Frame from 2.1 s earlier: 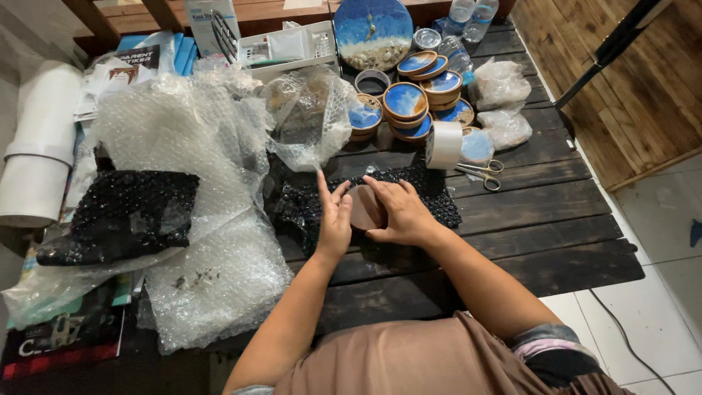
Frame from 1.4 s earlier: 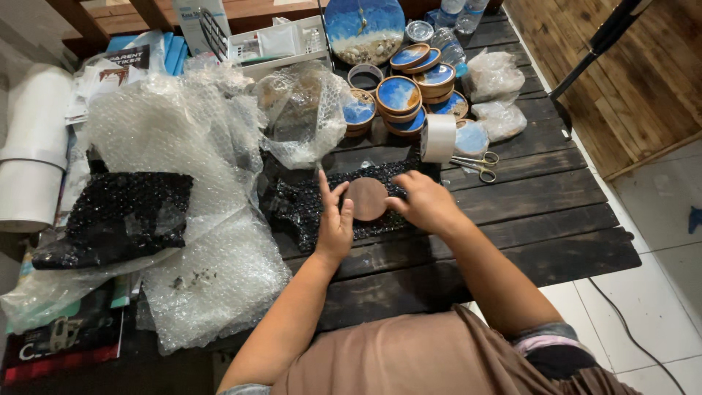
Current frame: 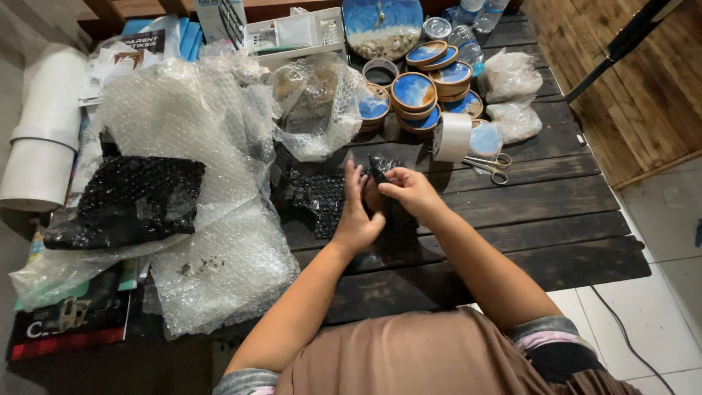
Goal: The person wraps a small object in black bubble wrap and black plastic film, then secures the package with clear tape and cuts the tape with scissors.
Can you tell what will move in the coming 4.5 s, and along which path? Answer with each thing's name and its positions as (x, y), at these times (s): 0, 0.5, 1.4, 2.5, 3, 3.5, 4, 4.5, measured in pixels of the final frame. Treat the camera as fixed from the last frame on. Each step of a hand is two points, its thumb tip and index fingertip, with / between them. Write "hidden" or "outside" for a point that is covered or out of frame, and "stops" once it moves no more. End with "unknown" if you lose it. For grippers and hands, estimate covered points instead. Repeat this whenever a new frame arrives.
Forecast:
black bubble wrap sheet: (356, 197) (361, 195) (354, 198) (352, 192) (346, 189) (354, 187) (372, 187) (395, 182)
left hand: (386, 214)/(351, 166) (362, 193)/(321, 167) (335, 204)/(313, 165) (330, 203)/(306, 166) (314, 202)/(294, 164) (326, 188)/(315, 152) (360, 169)/(333, 133) (391, 169)/(368, 136)
right hand: (382, 186)/(384, 177) (383, 191)/(373, 184) (369, 211)/(363, 184) (373, 205)/(364, 174) (382, 200)/(378, 167) (382, 201)/(378, 168) (383, 201)/(376, 167) (409, 185)/(397, 144)

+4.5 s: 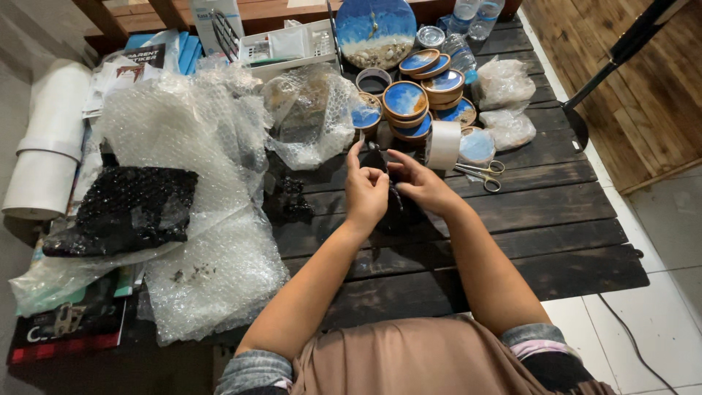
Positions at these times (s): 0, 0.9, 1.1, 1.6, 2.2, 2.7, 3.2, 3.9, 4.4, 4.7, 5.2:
black bubble wrap sheet: (386, 189) (360, 201) (357, 200) (359, 198) (391, 198) (387, 188) (377, 186) stops
left hand: (382, 176)/(359, 144) (334, 198)/(308, 173) (334, 197)/(308, 174) (339, 193)/(310, 169) (390, 192)/(369, 168) (398, 201)/(380, 170) (392, 215)/(390, 177) (384, 209)/(387, 174) (384, 208)/(384, 174) (384, 210)/(387, 174) (383, 212)/(391, 194)
right hand: (401, 192)/(389, 151) (375, 203)/(374, 180) (373, 203)/(366, 180) (369, 211)/(364, 183) (392, 221)/(386, 156) (402, 174)/(401, 174) (395, 182)/(397, 180) (390, 185)/(396, 176) (400, 170)/(389, 163) (395, 176)/(397, 177) (396, 183)/(395, 184)

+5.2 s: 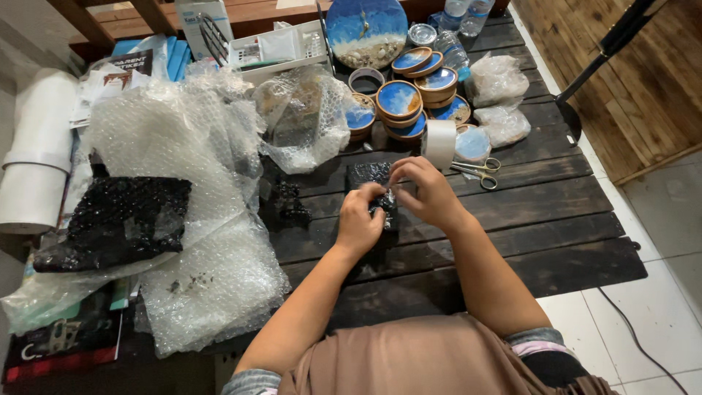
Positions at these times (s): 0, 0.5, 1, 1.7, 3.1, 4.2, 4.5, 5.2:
left hand: (380, 213)/(387, 195) (386, 200)/(387, 198) (381, 199)/(381, 195) (380, 209)/(357, 181) (399, 219)/(383, 188) (393, 222)/(379, 183) (392, 221)/(385, 193) (388, 208)/(380, 207)
right hand: (392, 184)/(391, 185) (392, 183)/(392, 182) (394, 181)/(392, 179) (389, 177)/(392, 173) (392, 180)/(411, 154) (389, 187)/(396, 180) (388, 190)/(395, 182) (394, 182)/(404, 173)

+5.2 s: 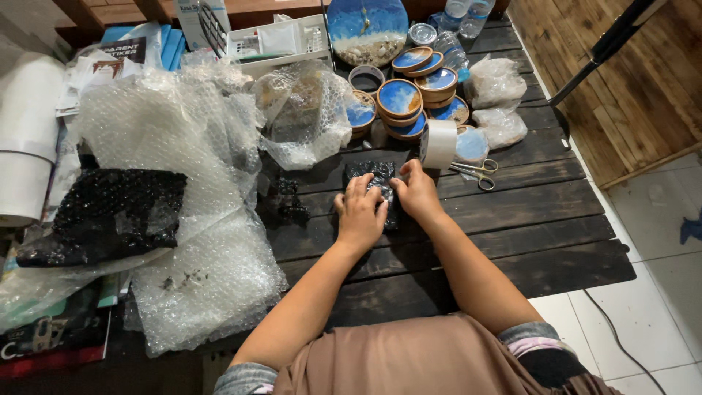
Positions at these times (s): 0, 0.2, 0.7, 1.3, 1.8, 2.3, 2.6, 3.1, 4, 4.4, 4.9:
black bubble wrap sheet: (371, 192) (371, 191) (366, 182) (365, 184) (369, 190) (372, 203) (372, 206) (373, 210) (345, 183) (360, 176) (371, 185)
left hand: (385, 206)/(378, 204) (386, 206)/(380, 200) (381, 204)/(374, 184) (361, 190)/(347, 165) (374, 187)/(352, 175) (367, 183)/(363, 185) (366, 184)/(363, 186) (370, 182)/(366, 183) (321, 167)/(320, 171) (332, 169)/(330, 165) (342, 179)/(336, 174)
right hand: (391, 180)/(401, 172) (392, 180)/(400, 181) (382, 184)/(389, 178) (383, 178)/(381, 172) (379, 175)/(377, 170) (375, 185)/(379, 181) (373, 187)/(378, 183) (371, 182)/(378, 179) (370, 190)/(369, 180) (378, 176)/(378, 177) (397, 167)/(390, 167)

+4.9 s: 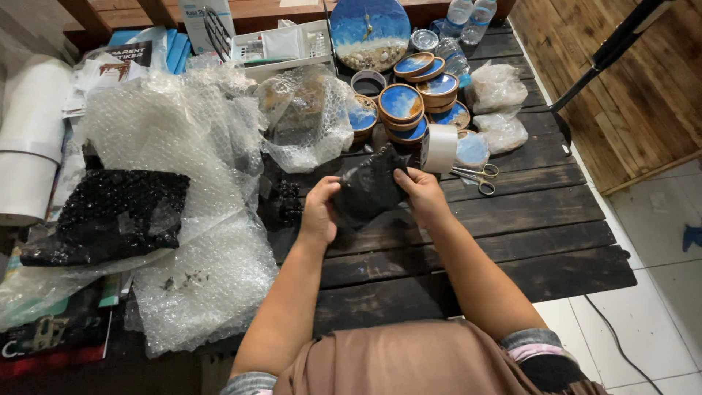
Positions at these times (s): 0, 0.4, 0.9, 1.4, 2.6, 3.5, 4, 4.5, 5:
black bubble wrap sheet: (371, 189) (378, 196) (377, 204) stops
roll of clear tape: (439, 148) (439, 148) (439, 148) (439, 148) (439, 148) (421, 153) (374, 178) (351, 166) (344, 169)
small metal scissors: (476, 177) (476, 177) (476, 177) (476, 177) (476, 177) (476, 177) (476, 177) (398, 179) (386, 208)
left hand: (342, 183)/(336, 178) (362, 189)/(358, 182) (372, 184)/(367, 180) (367, 190)/(364, 177) (360, 182)/(364, 175) (366, 192)/(372, 181) (383, 205)/(377, 201) (372, 195)/(357, 185) (355, 192)/(348, 185)
right hand: (397, 171)/(390, 172) (396, 161)/(388, 163) (378, 181)/(381, 180) (385, 192)/(378, 176) (377, 181)/(376, 174) (413, 165)/(433, 151) (374, 199)/(392, 172) (405, 177)/(398, 168) (412, 206)/(389, 202)

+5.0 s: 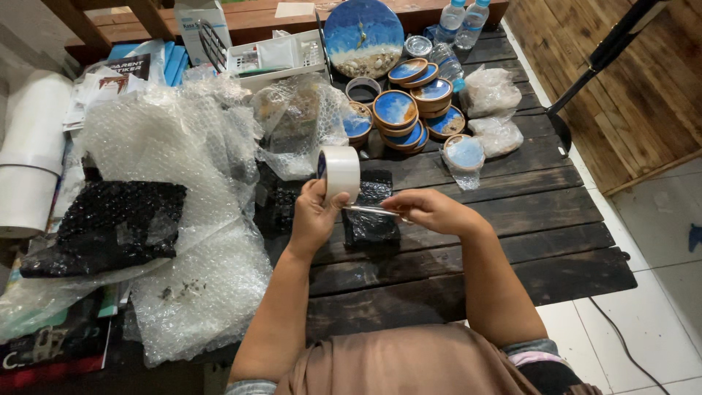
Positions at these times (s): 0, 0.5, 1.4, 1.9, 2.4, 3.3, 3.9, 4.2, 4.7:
roll of clear tape: (340, 173) (361, 174) (353, 180) (354, 184) (352, 191) (347, 197) (348, 212) (343, 209) (356, 206)
small metal scissors: (384, 212) (388, 227) (381, 213) (394, 191) (397, 195) (395, 197) (388, 188) (417, 155) (408, 165)
left hand: (351, 196)/(345, 189) (374, 201)/(345, 207) (360, 175)/(357, 191) (359, 192)/(357, 169) (359, 188)/(358, 161) (353, 185)/(359, 174) (352, 181)/(355, 186) (348, 177)/(351, 189) (359, 194)/(366, 180)
right hand: (409, 209)/(386, 205) (401, 243)/(391, 234) (398, 239)/(404, 221) (400, 231)/(399, 212) (400, 230)/(400, 211) (400, 230)/(397, 211) (404, 220)/(402, 190) (412, 198)/(419, 174) (381, 197)/(390, 178)

